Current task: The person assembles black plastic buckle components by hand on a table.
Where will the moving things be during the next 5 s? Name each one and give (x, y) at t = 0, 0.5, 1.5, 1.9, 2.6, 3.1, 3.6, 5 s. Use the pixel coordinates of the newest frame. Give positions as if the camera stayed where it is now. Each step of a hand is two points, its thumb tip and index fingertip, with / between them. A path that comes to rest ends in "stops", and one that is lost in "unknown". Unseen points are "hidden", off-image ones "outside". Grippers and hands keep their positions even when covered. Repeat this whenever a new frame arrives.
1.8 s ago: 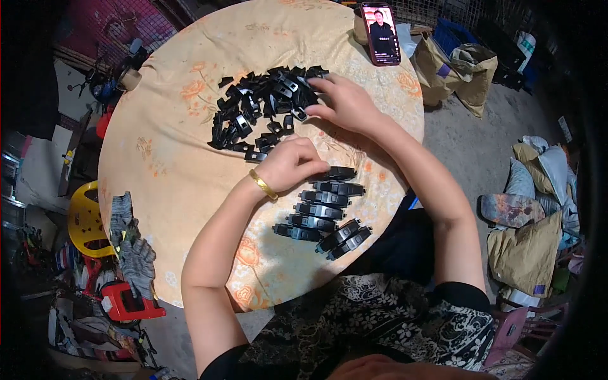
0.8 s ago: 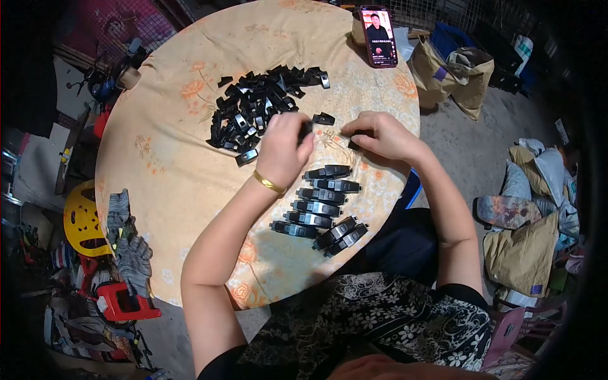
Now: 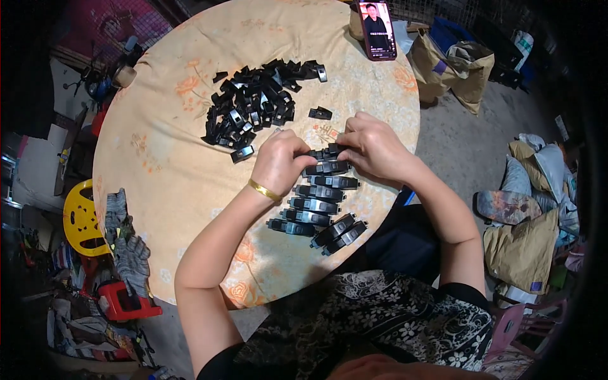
assembled black buckle: (324, 153) (327, 166) (327, 166) (327, 166) hidden hidden hidden hidden
small black plastic clip: (320, 113) (319, 115) (336, 134) hidden hidden hidden hidden hidden
assembled black buckle: hidden hidden hidden hidden (213, 111) (318, 155) (318, 152) hidden
small black plastic clip: hidden hidden hidden hidden hidden (321, 111) (321, 111) (324, 154)
left hand: (312, 163)/(304, 157) (254, 106)/(244, 103) (309, 166)/(301, 152) (307, 163)/(299, 156) (207, 118)/(200, 120) (308, 161)/(304, 153) (307, 164)/(299, 156) (313, 162)/(311, 151)
right hand: (344, 158)/(341, 143) (322, 131)/(323, 116) (340, 144)/(334, 128) (324, 157)/(320, 146) (293, 120)/(290, 112) (332, 137)/(327, 123) (339, 156)/(332, 140) (332, 161)/(327, 148)

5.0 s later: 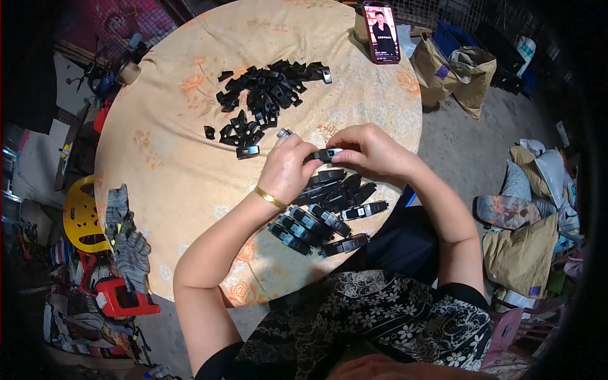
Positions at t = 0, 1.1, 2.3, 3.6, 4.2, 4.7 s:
assembled black buckle: hidden hidden (312, 155) (315, 166) stops
left hand: (317, 161)/(314, 151) (255, 94)/(251, 91) (305, 161)/(304, 150) (306, 176)/(295, 169) (266, 120)/(259, 94) (214, 124)/(219, 114)
right hand: (335, 161)/(330, 148) (312, 142)/(308, 126) (335, 130)/(337, 119) (333, 168)/(326, 153) (354, 144)/(347, 125) (356, 131)/(354, 123)

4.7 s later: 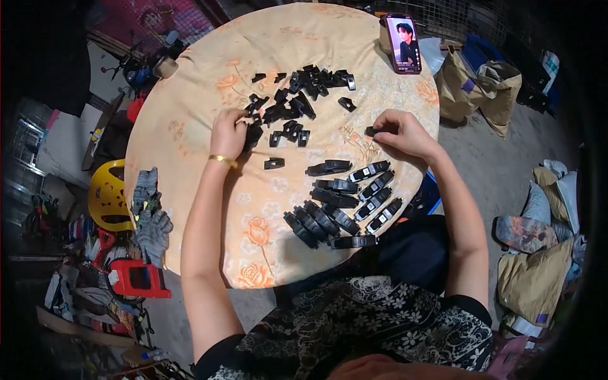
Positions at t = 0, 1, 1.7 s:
small black plastic clip: (373, 131) (351, 135) hidden
left hand: (246, 121)/(251, 112) (330, 142)/(327, 136) (320, 158)/(319, 152)
right hand: (377, 137)/(376, 130) (356, 143)/(352, 128) (339, 157)/(333, 144)

